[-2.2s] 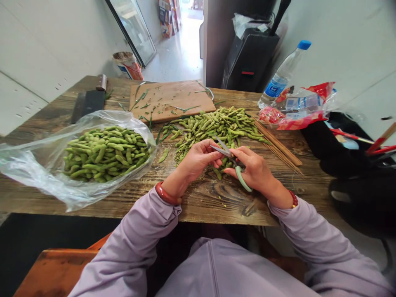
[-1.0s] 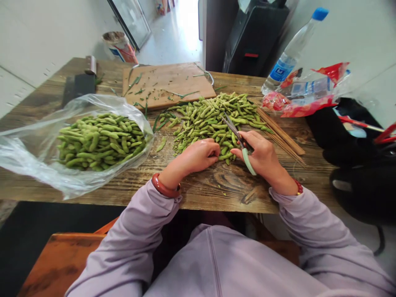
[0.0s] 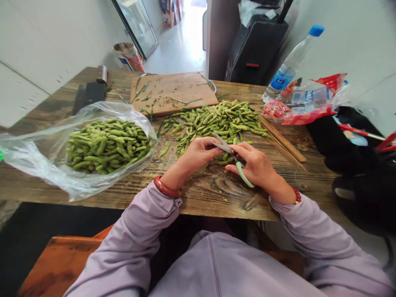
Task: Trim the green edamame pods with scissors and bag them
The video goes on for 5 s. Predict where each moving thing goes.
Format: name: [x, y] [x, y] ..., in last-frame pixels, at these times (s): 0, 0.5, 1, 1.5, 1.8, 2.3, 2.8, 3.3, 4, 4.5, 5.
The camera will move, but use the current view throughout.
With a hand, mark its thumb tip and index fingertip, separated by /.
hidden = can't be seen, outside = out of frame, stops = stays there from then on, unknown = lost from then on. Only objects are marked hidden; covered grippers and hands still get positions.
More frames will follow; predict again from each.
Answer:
green edamame pod: [217, 146] [218, 142] [215, 140] [207, 137] [195, 139] hidden hidden hidden hidden hidden hidden
green edamame pod: hidden hidden hidden hidden hidden [202, 139] [210, 138] [217, 144] [217, 147] [216, 147] [211, 138]
left hand: [229, 151]/[229, 151] [224, 145]/[221, 146] [222, 143]/[215, 142] [215, 135]/[208, 137] [200, 123]/[198, 131] [205, 141]/[206, 139] [216, 139]/[213, 141] [222, 149]/[222, 150] [225, 152]/[226, 152] [222, 151]/[221, 154] [216, 138]/[212, 138]
right hand: [227, 166]/[226, 149] [228, 162]/[229, 147] [226, 165]/[227, 146] [230, 160]/[230, 145] [230, 159]/[231, 144] [229, 161]/[230, 146] [230, 160]/[232, 143] [227, 165]/[227, 148] [227, 166]/[226, 152] [229, 166]/[227, 152] [228, 164]/[229, 146]

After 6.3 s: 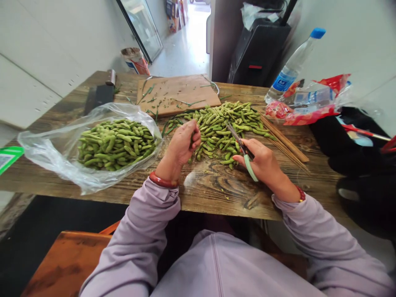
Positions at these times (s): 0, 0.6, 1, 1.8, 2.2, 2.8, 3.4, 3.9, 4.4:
scissors with pale green handles: [243, 148] [241, 151] [240, 150] [240, 151] [240, 151] [240, 150] [239, 154] stops
green edamame pod: hidden hidden [198, 136] [203, 131] [214, 136] [212, 134] [219, 142] stops
left hand: [202, 121]/[198, 132] [203, 140]/[204, 138] [200, 140]/[203, 140] [207, 128]/[206, 136] [214, 141]/[215, 139] [221, 136]/[216, 138] [225, 147]/[227, 148] [228, 148]/[229, 147] [227, 147]/[224, 149]
right hand: [234, 157]/[237, 143] [233, 158]/[234, 144] [233, 159]/[234, 145] [233, 159]/[234, 144] [233, 159]/[233, 145] [232, 160]/[232, 144] [230, 162]/[231, 149] [228, 165]/[230, 149] [230, 162]/[231, 149]

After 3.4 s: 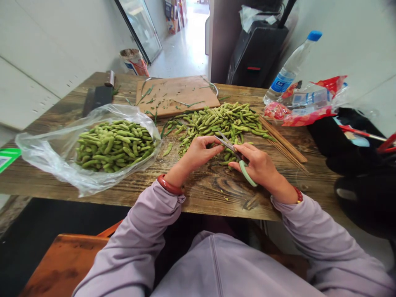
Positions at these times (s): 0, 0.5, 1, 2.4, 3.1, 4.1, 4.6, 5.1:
green edamame pod: [218, 144] [217, 144] [218, 144] [214, 142] [201, 131] hidden hidden hidden
left hand: [224, 148]/[226, 149] [227, 149]/[228, 148] [226, 148]/[223, 150] [226, 145]/[218, 147] [207, 138]/[205, 135] [208, 146]/[210, 147] [219, 141]/[214, 142] [219, 138]/[214, 144]

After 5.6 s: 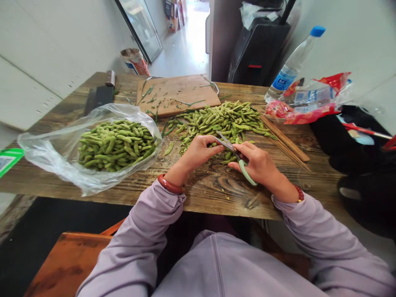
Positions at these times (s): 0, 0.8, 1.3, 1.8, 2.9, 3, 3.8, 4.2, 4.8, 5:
scissors with pale green handles: [237, 154] [237, 155] [239, 154] [238, 153] [244, 145] [246, 145] [245, 146] [240, 151] [239, 154] [238, 154]
green edamame pod: [218, 144] [219, 144] [218, 142] [209, 136] [209, 148] hidden hidden hidden hidden hidden
left hand: [227, 149]/[228, 148] [229, 148]/[229, 149] [227, 145]/[223, 148] [223, 140]/[216, 139] [222, 136]/[216, 143] [227, 144]/[225, 147] [230, 141]/[224, 144] [233, 142]/[228, 144] stops
right hand: [230, 163]/[229, 149] [228, 166]/[229, 150] [230, 163]/[229, 150] [229, 163]/[230, 146] [234, 156]/[236, 141] [235, 154]/[237, 139] [235, 154]/[238, 138] [231, 162]/[232, 144] [229, 161]/[231, 148] [230, 161]/[230, 148]

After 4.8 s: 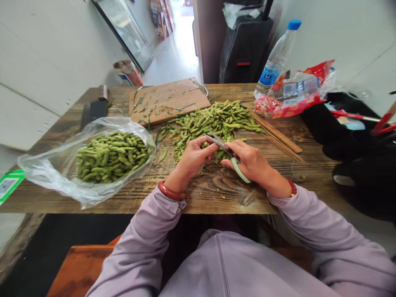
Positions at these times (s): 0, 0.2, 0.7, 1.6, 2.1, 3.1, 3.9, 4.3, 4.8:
scissors with pale green handles: [231, 153] [230, 153] [233, 149] [236, 146] [237, 144] [252, 133] [235, 148] [234, 150] [233, 153]
green edamame pod: [207, 144] [206, 145] [203, 138] [192, 148] hidden hidden hidden hidden hidden
left hand: [223, 145]/[219, 147] [222, 145]/[218, 146] [210, 138]/[206, 139] [202, 137]/[197, 137] unknown
right hand: [222, 162]/[222, 148] [223, 161]/[222, 149] [223, 160]/[223, 142] [226, 154]/[227, 140] [227, 154]/[229, 140] [240, 136]/[241, 126] [225, 159]/[224, 142] [223, 163]/[223, 143] [224, 163]/[222, 148]

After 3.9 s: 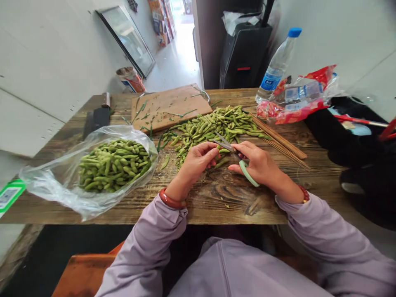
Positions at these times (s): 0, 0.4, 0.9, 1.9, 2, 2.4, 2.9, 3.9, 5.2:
green edamame pod: [222, 151] [217, 150] [218, 153] [210, 147] [212, 148] [215, 149] [204, 151] hidden hidden
left hand: [223, 150]/[222, 151] [223, 151]/[222, 153] [223, 155]/[225, 155] [217, 149]/[211, 147] [218, 151]/[213, 148] [221, 150]/[218, 150] [209, 143]/[208, 146] [218, 149]/[215, 148] [215, 148]/[209, 147]

